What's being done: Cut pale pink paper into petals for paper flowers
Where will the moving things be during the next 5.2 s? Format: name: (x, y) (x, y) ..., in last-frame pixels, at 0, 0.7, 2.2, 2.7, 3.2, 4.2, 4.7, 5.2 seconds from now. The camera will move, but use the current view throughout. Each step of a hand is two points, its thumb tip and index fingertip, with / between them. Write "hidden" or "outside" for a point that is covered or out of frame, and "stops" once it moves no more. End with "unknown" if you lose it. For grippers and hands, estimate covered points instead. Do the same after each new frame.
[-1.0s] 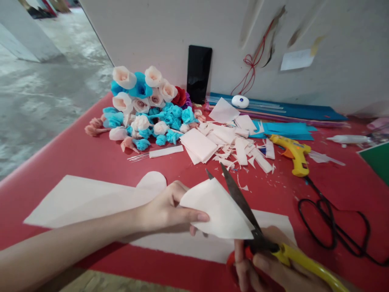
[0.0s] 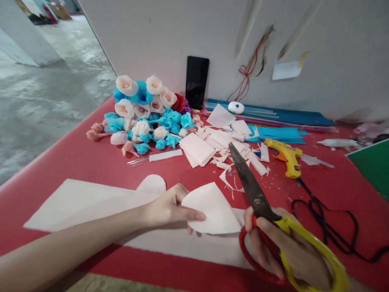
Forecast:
scissors with yellow and red handles: (266, 213) (232, 159) (233, 163) stops
large pale pink paper petal: (210, 210) (212, 213) (205, 216) (206, 217) (207, 220) (228, 180) (213, 209) (146, 191)
long pale pink paper strip: (155, 229) (155, 229) (155, 229) (155, 229) (155, 229) (155, 229) (170, 230) (158, 246)
left hand: (205, 218)/(200, 232) (208, 222)/(201, 230) (207, 205)/(208, 179) (207, 206)/(208, 183) (209, 207)/(210, 185) (131, 198)/(141, 188) (126, 203)/(122, 206) (110, 240)/(127, 245)
right hand: (249, 215)/(248, 239) (241, 165)/(236, 159) unknown

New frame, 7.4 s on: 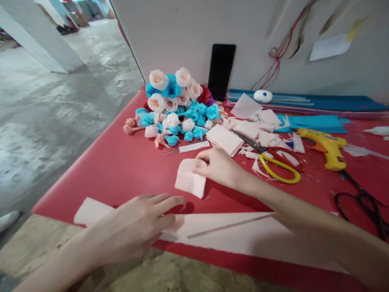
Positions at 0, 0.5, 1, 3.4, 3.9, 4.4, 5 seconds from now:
large pale pink paper petal: (191, 177) (203, 171) (219, 162) (228, 179) stops
rounded pale pink paper petal: (190, 183) (204, 175) (219, 166) hidden hidden hidden hidden
folded pale pink paper sheet: (225, 139) (225, 139) (225, 139) (225, 139) (225, 139) (254, 132) (297, 158)
right hand: (196, 168)/(200, 172) (265, 153)/(263, 155) (234, 156)/(232, 158) (226, 138)/(226, 129) (231, 139)/(231, 131) (277, 138)/(273, 142) (337, 156)/(337, 156)

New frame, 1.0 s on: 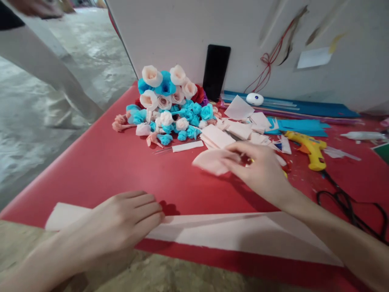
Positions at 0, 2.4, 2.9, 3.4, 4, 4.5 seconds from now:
large pale pink paper petal: (214, 161) (222, 178) stops
folded pale pink paper sheet: (218, 136) (218, 136) (218, 139) (246, 133) (284, 159) (306, 180)
right hand: (228, 156)/(226, 158) (220, 138)/(219, 129) (224, 139)/(225, 131) (268, 139)/(265, 142) (321, 157)/(321, 157) (332, 166)/(348, 174)

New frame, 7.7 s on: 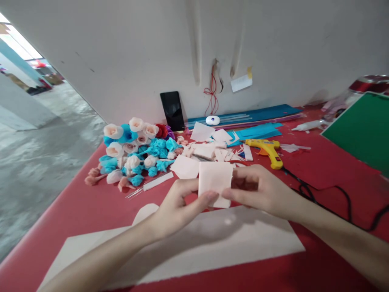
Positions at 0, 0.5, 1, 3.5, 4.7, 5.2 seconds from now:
scissors with yellow and red handles: (218, 163) (218, 163) (218, 163) (223, 197) (224, 200) (234, 180)
folded pale pink paper sheet: (216, 183) (220, 202) (228, 213) (180, 169) (187, 172) (181, 170)
left hand: (215, 191)/(216, 203) (221, 202)/(213, 221) (230, 216)/(219, 229) (190, 172)/(184, 193) (196, 176)/(189, 202) (192, 173)/(183, 196)
right hand: (220, 196)/(220, 198) (222, 182)/(228, 193) (243, 178)/(225, 166) (214, 203)/(213, 208) (212, 206)/(210, 216) (223, 192)/(216, 187)

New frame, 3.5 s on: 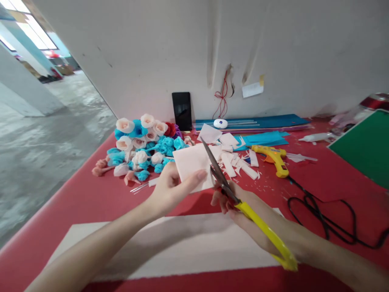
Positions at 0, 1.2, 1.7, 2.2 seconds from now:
scissors with yellow and red handles: (234, 199) (235, 202) (246, 184) (233, 199)
left hand: (204, 172)/(196, 191) (210, 176)/(200, 200) (205, 172)/(194, 194) (208, 177)/(197, 196)
right hand: (224, 204)/(222, 209) (221, 207)/(218, 216) (233, 194)/(225, 189) (227, 212)/(221, 208)

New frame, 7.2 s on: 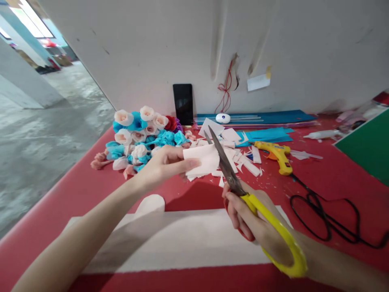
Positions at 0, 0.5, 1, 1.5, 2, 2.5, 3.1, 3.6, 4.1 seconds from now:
scissors with yellow and red handles: (240, 191) (240, 181) (244, 165) (282, 158) (291, 152) (268, 167) (269, 164) (266, 159) hidden
folded pale pink paper sheet: (201, 161) (189, 163) (216, 197) (231, 195) (230, 200) (227, 195) (226, 190) (208, 174) (195, 162)
left hand: (199, 163)/(183, 177) (186, 166)/(173, 177) (209, 201)/(211, 208) (225, 174)/(248, 233) (234, 205)/(232, 205) (234, 206)/(238, 201) (234, 197)/(226, 218) (216, 178)/(205, 206) (201, 166)/(196, 194)
right hand: (228, 194)/(225, 207) (228, 188)/(232, 213) (224, 193)/(231, 181) (242, 182)/(255, 166) (248, 169)/(253, 165) (233, 193)/(240, 172) (236, 187)/(247, 171) (248, 171)/(238, 177) unknown

